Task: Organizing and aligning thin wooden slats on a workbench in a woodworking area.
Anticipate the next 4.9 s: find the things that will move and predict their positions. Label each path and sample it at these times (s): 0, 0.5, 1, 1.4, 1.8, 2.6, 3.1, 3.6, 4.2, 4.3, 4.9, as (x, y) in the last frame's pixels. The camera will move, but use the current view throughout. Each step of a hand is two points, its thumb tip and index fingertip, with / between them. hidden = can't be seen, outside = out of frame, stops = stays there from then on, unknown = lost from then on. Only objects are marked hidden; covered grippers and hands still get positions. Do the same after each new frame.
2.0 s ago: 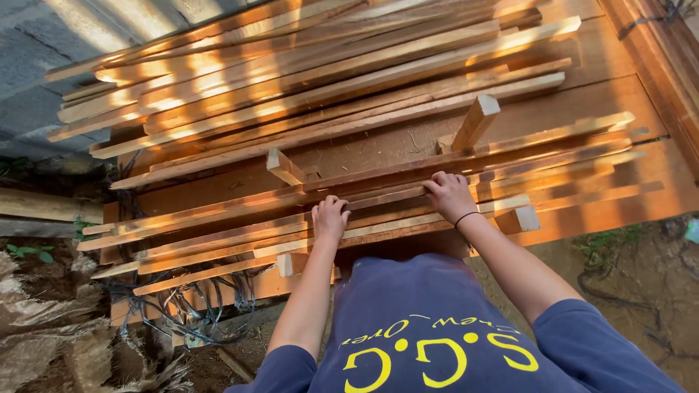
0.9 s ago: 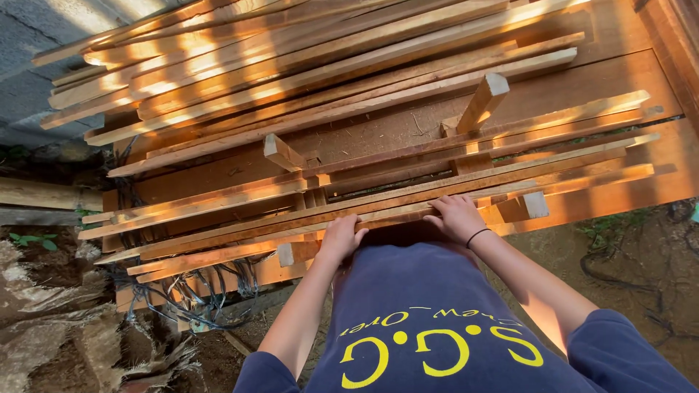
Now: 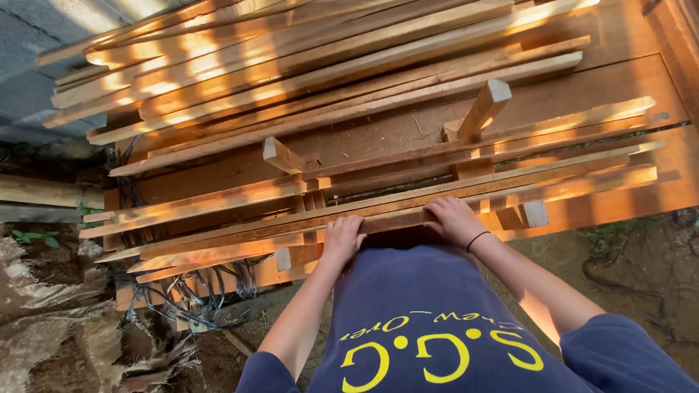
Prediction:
long pale wooden slat: (382, 178) (382, 178) (382, 178) (382, 178) (382, 178) (375, 182) (381, 189) (380, 193) (382, 192) (381, 194) (380, 200)
left hand: (363, 237)/(363, 220) (362, 240)/(364, 227) (372, 238)/(364, 223) (360, 199)/(351, 199) (358, 201)/(353, 200) (361, 192)/(348, 181) (350, 198)/(343, 189) (353, 197)/(345, 196) (358, 205)/(348, 194) (359, 206)/(349, 194) (359, 211)/(351, 203)
right hand: (427, 225)/(427, 208) (432, 228)/(426, 215) (419, 230)/(423, 212) (410, 189)/(425, 184) (413, 183)/(423, 179) (413, 181)/(425, 170) (421, 182)/(425, 171) (413, 182)/(423, 181) (413, 192)/(423, 179) (417, 196)/(427, 179) (421, 197)/(422, 190)

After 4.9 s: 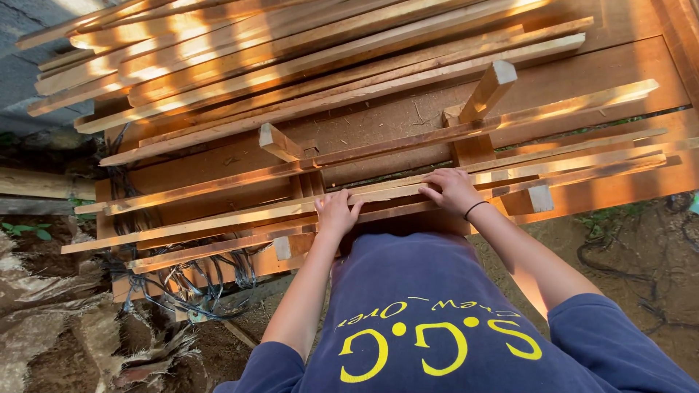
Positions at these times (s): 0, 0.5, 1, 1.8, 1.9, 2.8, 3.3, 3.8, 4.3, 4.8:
rough orange-brown wooden slat: hidden (390, 190) (390, 190) hidden hidden hidden (387, 171) (388, 175) (390, 188) (386, 188)
left hand: (360, 203)/(352, 196) (362, 208)/(355, 200) (363, 216)/(359, 204) (364, 206)/(350, 193) (359, 193)/(343, 180) (350, 172)/(346, 162) (356, 180)/(349, 176) (354, 183)/(350, 177) (358, 197)/(353, 190) (359, 198)/(351, 197)
right hand: (423, 190)/(424, 182) (417, 198)/(421, 186) (419, 208)/(419, 192) (405, 187)/(420, 180) (407, 186)/(420, 179) (423, 160)/(424, 145) (421, 165)/(431, 161) (415, 171)/(432, 166) (424, 182)/(429, 176) (418, 188)/(428, 181)

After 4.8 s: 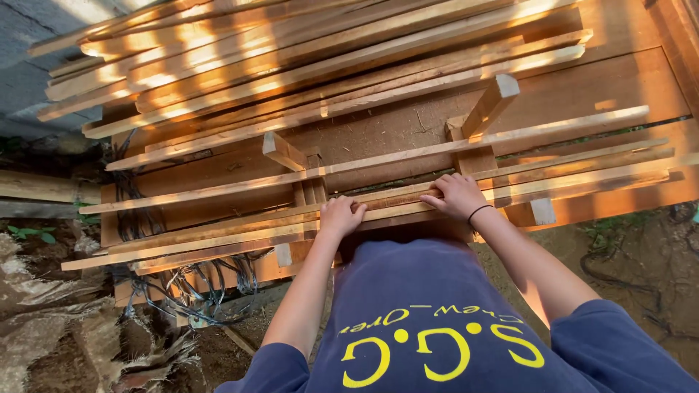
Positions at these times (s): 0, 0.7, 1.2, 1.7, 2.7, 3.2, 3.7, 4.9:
pinkish wooden slat with dark edge: (374, 162) (374, 162) (374, 162) (374, 162) (380, 166) (380, 180) (384, 196) (381, 193)
left hand: (364, 207)/(356, 206) (360, 204)/(353, 196) (370, 216)/(359, 200) (375, 211)/(360, 201) (377, 182)/(355, 163) (361, 186)/(350, 171) (356, 189)/(350, 195) (358, 199)/(358, 189)
right hand: (424, 199)/(433, 191) (424, 198)/(426, 189) (421, 208)/(425, 192) (409, 193)/(420, 194) (410, 171)/(418, 152) (417, 173)/(420, 158) (415, 179)/(425, 184) (422, 188)/(424, 182)

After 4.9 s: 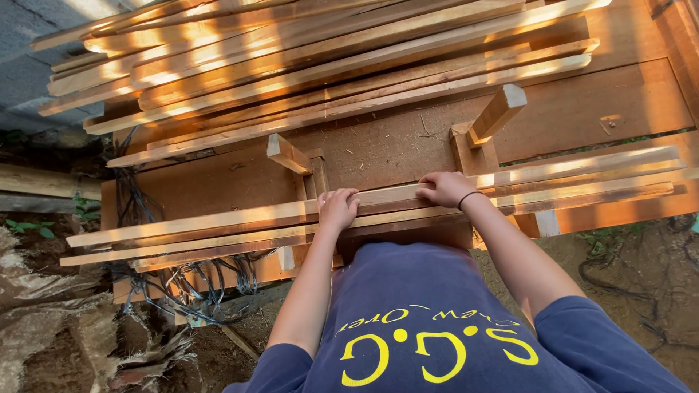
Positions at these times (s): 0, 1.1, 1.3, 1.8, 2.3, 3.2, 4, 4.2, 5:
reddish-brown thin wooden slat: (398, 227) (398, 227) (398, 227) (398, 227) (398, 227) (398, 227) (380, 220) (379, 210) (378, 195)
long pale wooden slat: (389, 218) (389, 218) (389, 218) (389, 218) (389, 218) (384, 219) (370, 212) (368, 200) (369, 185)
pinkish wooden slat with dark edge: (380, 196) (382, 199) (382, 200) (378, 195) (381, 194) (389, 197) (371, 187) (370, 175) (370, 167)
rough orange-brown wooden slat: (393, 209) (393, 209) (393, 209) (393, 209) (393, 209) (390, 206) (379, 203) (378, 193) hidden
left hand: (357, 202)/(357, 192) (374, 202)/(356, 204) (376, 200)/(360, 207) (375, 196)/(364, 201) (385, 196)/(369, 195) (372, 193)/(369, 191) (346, 207)/(362, 198) (346, 199)/(363, 190) (365, 213)/(369, 212)
right hand: (421, 192)/(423, 186) (413, 200)/(422, 192) (414, 194)/(417, 190) (426, 196)/(438, 189) (418, 205)/(426, 182) (418, 219)/(420, 185) (428, 222)/(411, 174) (430, 213)/(408, 167) (422, 181)/(403, 158)

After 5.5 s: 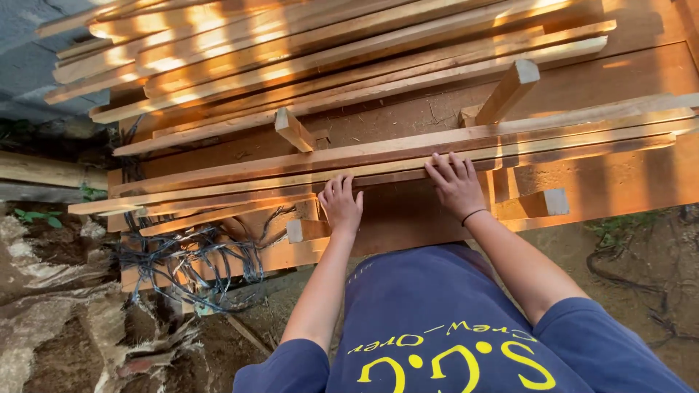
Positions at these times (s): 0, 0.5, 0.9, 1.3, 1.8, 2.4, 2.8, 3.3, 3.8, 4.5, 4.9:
reddish-brown thin wooden slat: (398, 178) (398, 189) (398, 194) (398, 200) (401, 203) (403, 207) stops
left hand: (361, 194)/(352, 177) (360, 202)/(348, 180) (352, 207)/(354, 193) (364, 218)/(355, 200) (373, 214)/(355, 205) (376, 220)/(358, 210) (366, 225)/(361, 214) (370, 225)/(359, 214) (385, 219)/(373, 212) (375, 225)/(362, 213) (376, 221)/(366, 209)
right hand: (436, 185)/(424, 163) (437, 190)/(439, 173) (446, 197)/(441, 179) (441, 206)/(443, 185) (440, 207)/(444, 190) (441, 211)/(444, 193) (446, 213)/(447, 196) (435, 213)/(443, 200) (430, 208)/(439, 194) (425, 216)/(431, 197) (420, 210)/(423, 197)

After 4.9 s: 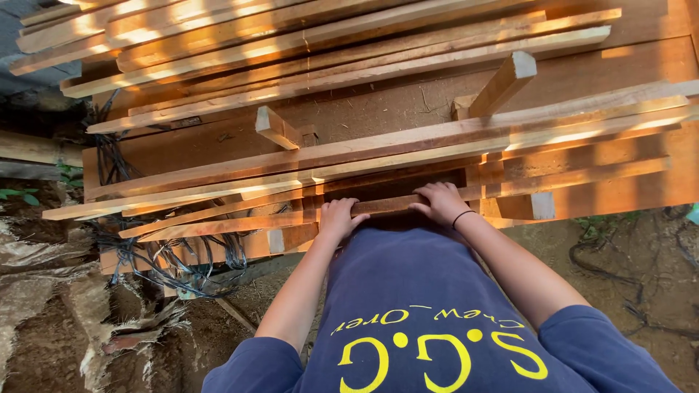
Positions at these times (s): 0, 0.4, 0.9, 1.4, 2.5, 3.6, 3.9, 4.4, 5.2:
rough orange-brown wooden slat: (389, 176) (389, 176) (389, 176) (391, 193) stops
left hand: (366, 216)/(356, 202) (362, 217)/(356, 207) (360, 197)/(354, 185) (359, 198)/(350, 189) (364, 204)/(355, 193) (362, 202)/(351, 197) stops
right hand: (412, 206)/(415, 192) (424, 212)/(419, 196) (420, 188)/(426, 171) (423, 188)/(430, 176) (421, 194)/(424, 183) (425, 188)/(428, 181) (421, 183)/(429, 180) (418, 185)/(430, 181) (420, 191)/(427, 185)

